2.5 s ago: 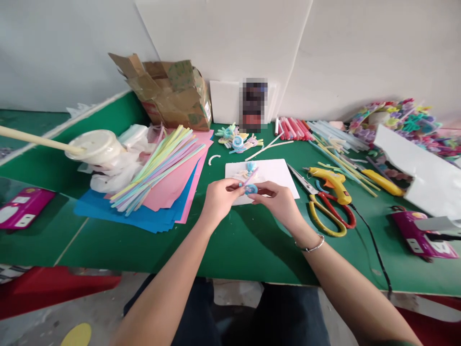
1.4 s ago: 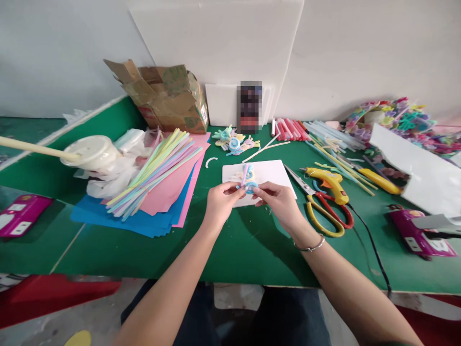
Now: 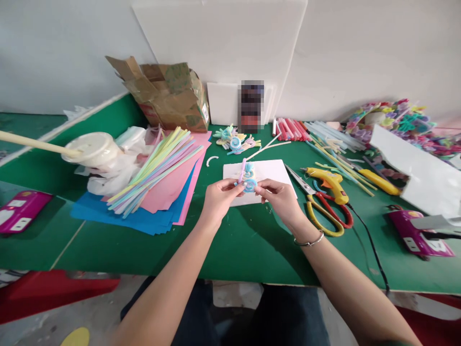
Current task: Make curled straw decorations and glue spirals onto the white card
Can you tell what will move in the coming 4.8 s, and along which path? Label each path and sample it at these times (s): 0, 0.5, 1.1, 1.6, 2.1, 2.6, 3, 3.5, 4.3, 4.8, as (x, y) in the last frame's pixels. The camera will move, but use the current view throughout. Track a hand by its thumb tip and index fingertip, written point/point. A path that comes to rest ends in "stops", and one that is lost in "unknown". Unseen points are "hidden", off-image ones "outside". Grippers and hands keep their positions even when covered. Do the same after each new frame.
blue spiral straw decoration: (250, 185) (250, 190) (255, 186) (253, 188) (252, 190) (251, 193) (251, 195) (251, 194) (249, 190) (249, 186)
left hand: (247, 184)/(245, 182) (249, 188)/(247, 188) (248, 183)/(245, 181) (249, 185)/(246, 184) (248, 188)/(247, 187) (246, 191)/(247, 191) (247, 194)/(248, 193) (246, 194)/(248, 193) (244, 191)/(246, 190) (247, 185)/(245, 183)
right hand: (253, 187)/(253, 189) (251, 189)/(252, 190) (255, 185)/(254, 186) (253, 187)/(253, 188) (252, 190)/(253, 190) (250, 193)/(252, 194) (250, 194)/(252, 194) (255, 188)/(251, 189) (251, 196)/(251, 196) (252, 190)/(251, 190)

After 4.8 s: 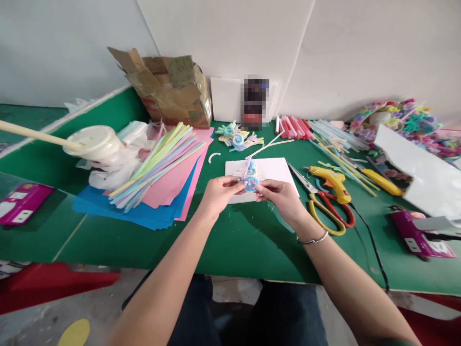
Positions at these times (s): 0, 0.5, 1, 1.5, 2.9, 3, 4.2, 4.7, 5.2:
blue spiral straw decoration: (251, 183) (253, 182) (256, 182) (256, 183) (255, 185) (255, 185) (253, 193) (257, 180) (255, 181)
right hand: (255, 186)/(253, 187) (257, 185)/(256, 186) (257, 185)/(257, 185) (257, 186)/(258, 187) (255, 188)/(257, 189) (255, 187)/(257, 189) (254, 191)/(254, 190) (261, 178)/(262, 179) (258, 181)/(258, 180)

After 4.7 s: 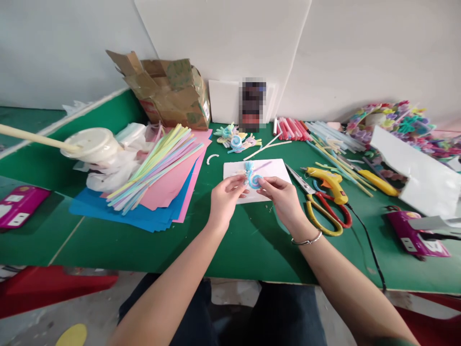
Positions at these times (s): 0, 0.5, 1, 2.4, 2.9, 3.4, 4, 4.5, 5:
blue spiral straw decoration: (255, 182) (253, 182) (251, 184) (244, 193) (238, 182) (234, 179) (236, 180) (240, 189) (242, 203)
scissors with red and yellow handles: (317, 199) (317, 199) (317, 199) (316, 202) (300, 211) (306, 212) (313, 212) (295, 212) (291, 214)
left hand: (248, 182)/(246, 177) (248, 181)/(247, 179) (251, 184)/(249, 181) (245, 193)/(242, 191) (239, 184)/(234, 180) (236, 180)/(230, 177) (236, 181)/(231, 177) (241, 189)/(237, 186) (245, 203)/(240, 198)
right hand: (259, 180)/(260, 181) (256, 182)/(256, 182) (255, 183)/(255, 184) (302, 206)/(310, 210) (293, 225)/(301, 223) (305, 229)/(296, 221) (304, 227)/(302, 221) (288, 223)/(299, 217) (284, 228)/(293, 215)

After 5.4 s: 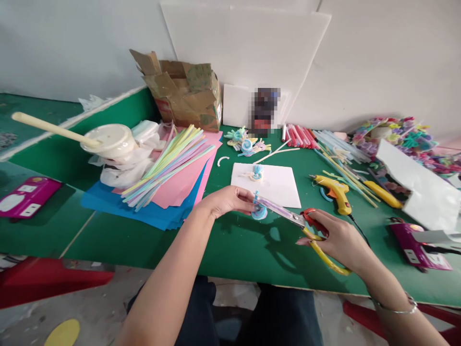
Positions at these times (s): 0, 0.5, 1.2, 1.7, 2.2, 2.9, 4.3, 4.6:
blue spiral straw decoration: (259, 210) (258, 214) (257, 215) (260, 213) (252, 198) (252, 201) (256, 189) (255, 188)
scissors with red and yellow handles: (305, 224) (305, 226) (303, 232) (314, 216) (316, 198) (318, 203) stops
short lilac straw piece: hidden hidden (275, 209) (275, 185) (275, 185) (293, 189) hidden hidden
left hand: (263, 215)/(255, 207) (263, 217)/(259, 210) (262, 219)/(257, 212) (266, 218)/(258, 210) (253, 199)/(250, 197) (252, 202)/(250, 200) (255, 191)/(252, 189) (254, 190)/(251, 188)
right hand: (298, 234)/(302, 221) (298, 236)/(307, 230) (294, 237)/(311, 242) (304, 221)/(324, 233) (310, 204)/(325, 218) (295, 188)/(293, 192) (265, 223)/(266, 223) (254, 299)/(253, 301)

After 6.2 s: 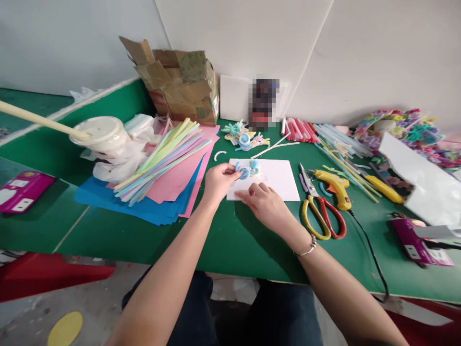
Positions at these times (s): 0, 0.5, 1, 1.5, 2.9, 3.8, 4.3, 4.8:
blue spiral straw decoration: (243, 172) (245, 173) (256, 181) (257, 178) (257, 176) (261, 179) stops
left hand: (242, 173)/(239, 172) (244, 174)/(240, 173) (255, 181)/(252, 179) (255, 179)/(253, 176) (258, 175)/(253, 174) (262, 178)/(256, 177) (258, 172)/(254, 172) (256, 173)/(256, 172)
right hand: (244, 199)/(236, 194) (252, 191)/(245, 188) (257, 182)/(257, 182) (259, 181)/(257, 178) (261, 180)/(259, 176) (262, 179)/(261, 180) stops

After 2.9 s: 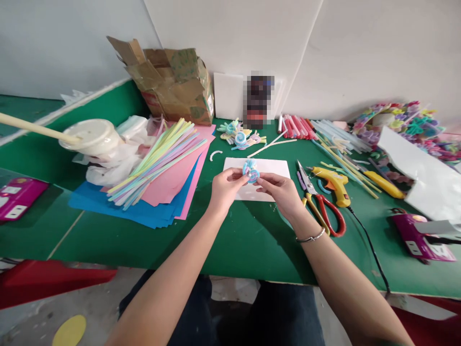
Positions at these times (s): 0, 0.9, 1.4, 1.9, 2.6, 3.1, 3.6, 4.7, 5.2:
blue spiral straw decoration: (252, 176) (257, 178) (258, 178) (255, 180) (254, 185) (255, 182) (258, 178) (255, 180) (252, 185)
right hand: (257, 179)/(255, 176) (258, 179)/(257, 179) (259, 177)/(259, 179) (256, 180)/(257, 180) (253, 184)/(254, 185) (254, 182)/(257, 182) (260, 176)/(261, 179) (256, 179)/(257, 181) (250, 186)/(253, 187)

